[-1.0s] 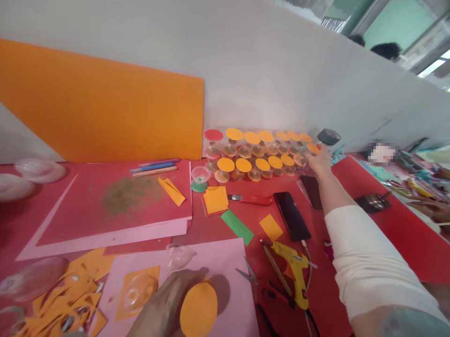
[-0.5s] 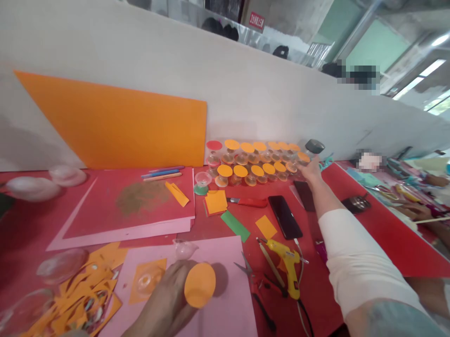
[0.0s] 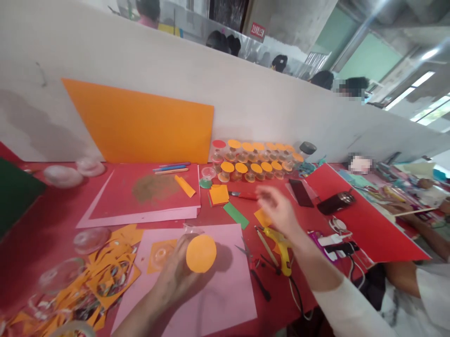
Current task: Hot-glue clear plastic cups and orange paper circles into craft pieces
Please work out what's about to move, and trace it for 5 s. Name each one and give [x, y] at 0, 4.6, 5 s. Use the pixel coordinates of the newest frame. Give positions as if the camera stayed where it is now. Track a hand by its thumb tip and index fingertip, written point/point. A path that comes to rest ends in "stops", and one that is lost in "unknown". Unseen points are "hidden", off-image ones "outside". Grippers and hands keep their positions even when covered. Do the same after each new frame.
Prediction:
clear cup with orange paper square: [162, 256] [162, 256] [170, 253]
right hand: [259, 198]/[258, 187] [268, 194]/[273, 191] [228, 225]/[228, 218]

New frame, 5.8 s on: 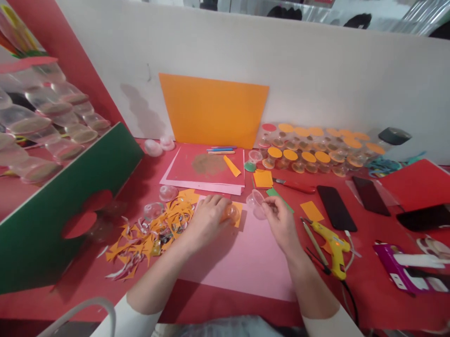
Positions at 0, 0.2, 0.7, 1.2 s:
clear cup with orange paper square: [233, 213] [244, 223] [227, 203] [228, 202]
small clear plastic cup: [257, 203] [269, 196] [263, 199] [263, 199]
left hand: [225, 218]/[229, 210] [234, 227]/[242, 218] [231, 207]/[222, 198] [235, 206]/[223, 196]
right hand: [264, 203]/[262, 205] [270, 204]/[267, 208] [293, 210]/[290, 202] [347, 247]/[345, 242]

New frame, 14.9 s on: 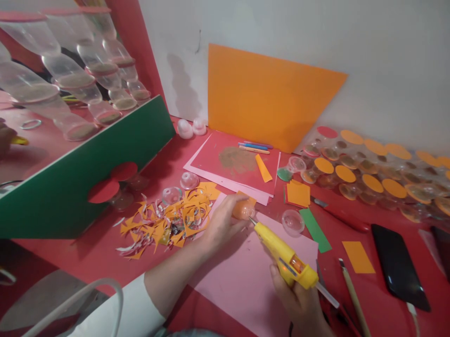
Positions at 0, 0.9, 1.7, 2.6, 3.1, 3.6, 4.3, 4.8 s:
clear cup with orange paper square: [245, 209] [245, 209] [246, 210] [245, 209] [245, 211] [247, 213] [265, 236] [266, 243]
yellow hot glue gun: [286, 256] [286, 257] [291, 256] [285, 257] [291, 257] [309, 253] [430, 293] [414, 288]
left hand: [246, 219]/[248, 201] [246, 219]/[247, 201] [246, 220]/[251, 203] [247, 220]/[248, 202] [248, 221]/[250, 203] [249, 224]/[251, 204] [265, 243]/[269, 227] [263, 247]/[271, 235]
right hand: [273, 266]/[272, 270] [271, 266]/[270, 272] [274, 264]/[276, 270] [272, 266]/[272, 272] [272, 266]/[275, 266] [289, 265]/[287, 270] [393, 294]/[385, 303] [403, 304]/[386, 301]

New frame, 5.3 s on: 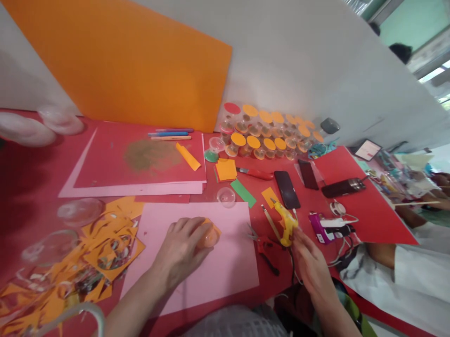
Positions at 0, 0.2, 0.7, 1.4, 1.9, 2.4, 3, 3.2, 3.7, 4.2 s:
small clear plastic cup: [226, 197] [226, 197] [227, 198] [227, 230] [217, 242] stops
left hand: [204, 241]/[211, 227] [204, 243]/[210, 228] [204, 245]/[208, 231] [211, 249]/[210, 228] stops
right hand: [293, 236]/[293, 230] [283, 229]/[286, 219] [224, 205]/[223, 186] [216, 239]/[224, 212] [213, 245]/[212, 223] [212, 245]/[210, 222] stops

